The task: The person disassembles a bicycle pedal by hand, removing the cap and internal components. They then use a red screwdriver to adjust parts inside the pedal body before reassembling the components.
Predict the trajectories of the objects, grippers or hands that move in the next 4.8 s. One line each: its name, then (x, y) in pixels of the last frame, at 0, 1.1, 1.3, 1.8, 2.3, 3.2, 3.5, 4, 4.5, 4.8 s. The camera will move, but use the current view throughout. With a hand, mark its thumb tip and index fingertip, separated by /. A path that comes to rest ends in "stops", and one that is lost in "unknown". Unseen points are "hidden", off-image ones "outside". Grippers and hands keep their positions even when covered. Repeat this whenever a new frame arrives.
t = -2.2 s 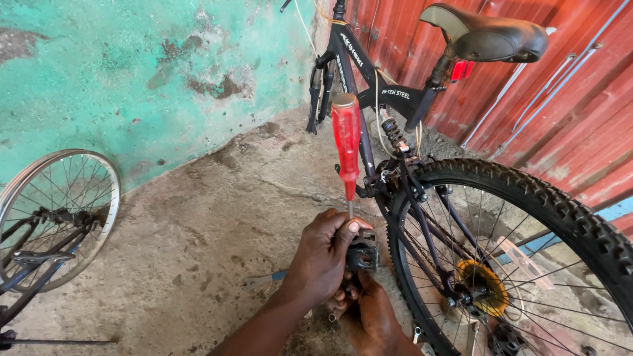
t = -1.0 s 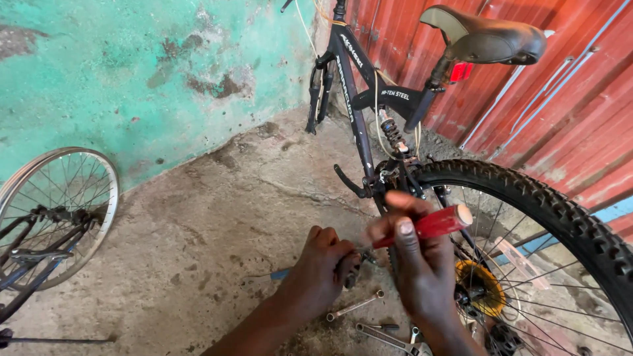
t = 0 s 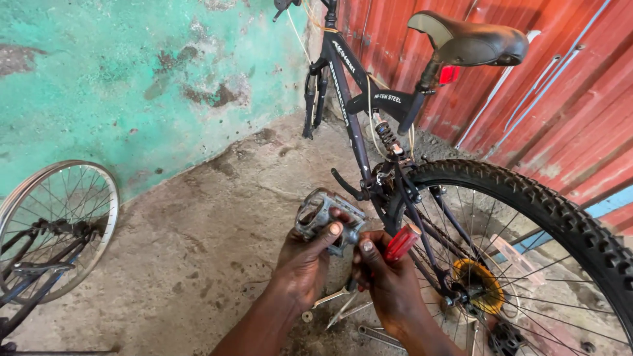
black bicycle pedal: (329, 220) (331, 221) (308, 218) (337, 253) (331, 246) (307, 236) (299, 236) (293, 226) (286, 227) (287, 225)
red-handled screwdriver: (392, 252) (374, 265) (374, 261) (406, 243) (400, 252) (356, 278) (356, 324) (356, 334) stops
left hand: (340, 229)/(334, 212) (345, 237)/(338, 214) (326, 227)/(316, 214) (342, 267)/(344, 241) (336, 261)/(343, 236) (315, 231)/(314, 244) (310, 231)/(307, 239) (304, 226)/(303, 230) (293, 224)/(298, 223) (294, 224)/(298, 230)
right hand: (363, 243)/(361, 246) (365, 243)/(351, 254) (369, 242)/(361, 244) (376, 232)/(369, 233) (366, 242)/(358, 234) (371, 264)/(371, 264) (369, 323)/(366, 331) outside outside outside

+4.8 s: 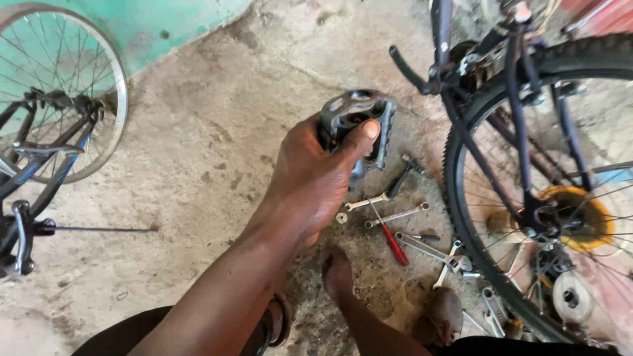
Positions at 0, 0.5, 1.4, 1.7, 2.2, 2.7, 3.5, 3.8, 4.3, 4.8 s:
black bicycle pedal: (357, 127) (366, 138) (554, 162) (435, 181) (378, 212) (578, 318) outside outside outside (388, 238)
left hand: (373, 128)/(371, 135) (419, 153)/(394, 121) (351, 126)/(480, 134) (384, 119)/(443, 130) (359, 121)/(427, 147) outside outside outside outside (421, 114)/(487, 202)
right hand: (331, 260)/(327, 259) (377, 190)/(374, 197) (572, 180)/(533, 190) (465, 204)/(481, 184) (537, 168)/(519, 159) outside outside outside outside (505, 223)/(501, 182)

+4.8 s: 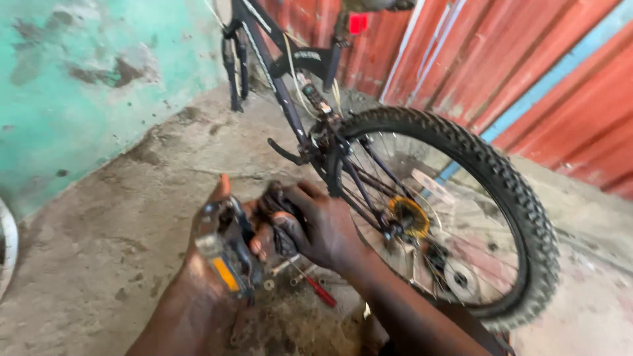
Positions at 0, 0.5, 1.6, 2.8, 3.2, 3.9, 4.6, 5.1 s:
black bicycle pedal: (228, 249) (280, 238) (269, 230) (254, 219) (265, 214) (264, 216) (245, 187) (246, 188)
dirty rag: (280, 220) (306, 199) (373, 178) (355, 187) stops
small metal nut: hidden hidden hidden (278, 200) (279, 192) (281, 180) (270, 186) (269, 187)
left hand: (227, 177)/(273, 211) (277, 165)/(310, 171) (239, 181)/(278, 192) (202, 172)/(252, 199) (224, 185)/(276, 195) (271, 194)/(277, 193) (261, 189)/(254, 176) (268, 190)/(260, 170)
right hand: (274, 216)/(281, 199) (323, 149)/(306, 158) (374, 202)/(382, 203) (281, 209)/(274, 198) (275, 195)/(272, 200) (286, 184)/(281, 181) (276, 191)/(272, 179) (272, 191)/(267, 183)

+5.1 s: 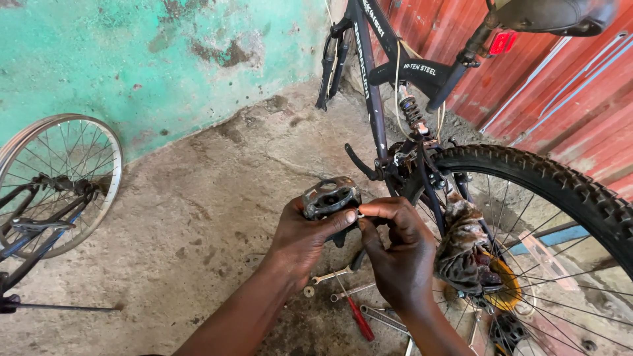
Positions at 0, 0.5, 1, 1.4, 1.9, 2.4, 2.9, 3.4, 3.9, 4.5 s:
black bicycle pedal: (331, 205) (336, 205) (351, 216) (354, 223) (356, 224) (352, 222) (343, 219) (295, 187) (280, 185) (262, 196)
left hand: (355, 215)/(349, 188) (357, 220)/(349, 196) (363, 234)/(360, 212) (359, 234)/(358, 213) (360, 233)/(357, 214) (354, 225)/(357, 215) (347, 235)/(344, 212) (312, 193)/(301, 186) (295, 196)/(281, 182) (283, 207)/(268, 192)
right hand: (362, 220)/(360, 210) (367, 220)/(365, 216) (359, 230)/(359, 226) (360, 241)/(359, 234) (362, 239)/(363, 227) (367, 240)/(365, 231) (362, 240)/(350, 230) (366, 233)/(369, 220) (354, 258)/(354, 254) (373, 257)/(366, 255)

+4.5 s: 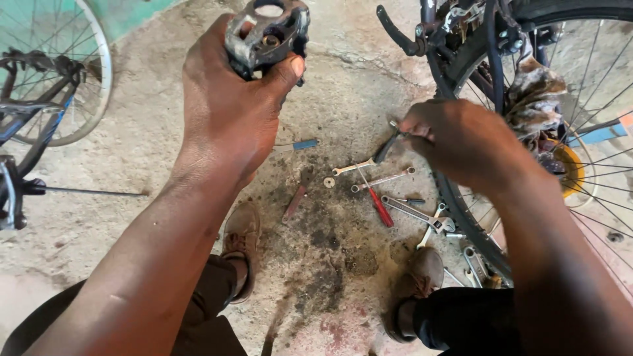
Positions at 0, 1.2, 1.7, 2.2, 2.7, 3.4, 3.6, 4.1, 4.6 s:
black bicycle pedal: (268, 38) (238, 53) (269, 119) (299, 151) (279, 175) (312, 142) (337, 82) (351, 44) (326, 74)
left hand: (299, 58)/(277, 32) (275, 82)/(262, 22) (281, 140)/(288, 111) (280, 169)/(289, 122) (214, 242)/(214, 235) (251, 144)/(254, 158) (260, 94)/(262, 117) outside (274, 7)/(349, 24)
right hand: (415, 138)/(406, 136) (534, 93)/(529, 97) (347, 161)/(348, 101) (306, 172)/(304, 150) (282, 184)/(283, 173) (313, 158)/(310, 139) (334, 101)/(330, 75) (354, 55)/outside (382, 42)/(364, 36)

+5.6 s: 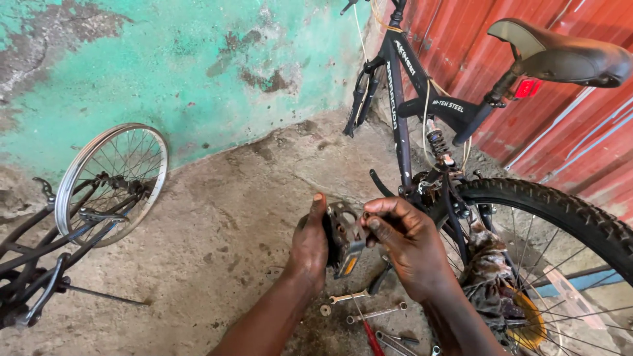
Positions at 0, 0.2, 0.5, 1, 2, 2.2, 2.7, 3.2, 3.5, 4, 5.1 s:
black bicycle pedal: (345, 240) (342, 242) (352, 240) (353, 213) (351, 213) (351, 212) (353, 213) (354, 215) (353, 221) (367, 223) (373, 220)
small metal nut: (363, 219) (369, 217) (378, 214) (393, 209) (371, 218) (375, 216) (383, 212) (382, 215) (370, 221) hidden hidden
left hand: (319, 195)/(350, 209) (322, 196)/(343, 219) (325, 198)/(347, 220) (364, 223)/(349, 205) (357, 226)/(357, 208) (354, 226)/(353, 205) (357, 225)/(354, 206) (365, 228)/(362, 211) (366, 240)/(364, 215) (378, 251)/(371, 214) (378, 244)/(364, 228)
right hand: (369, 222)/(364, 212) (359, 234)/(354, 227) (369, 231)/(361, 225) (390, 219)/(393, 204) (369, 226)/(372, 215) (377, 226)/(378, 212) (390, 218)/(385, 214) (382, 225)/(384, 213) (370, 229)/(370, 220) (377, 230)/(379, 219) (378, 230)/(379, 226)

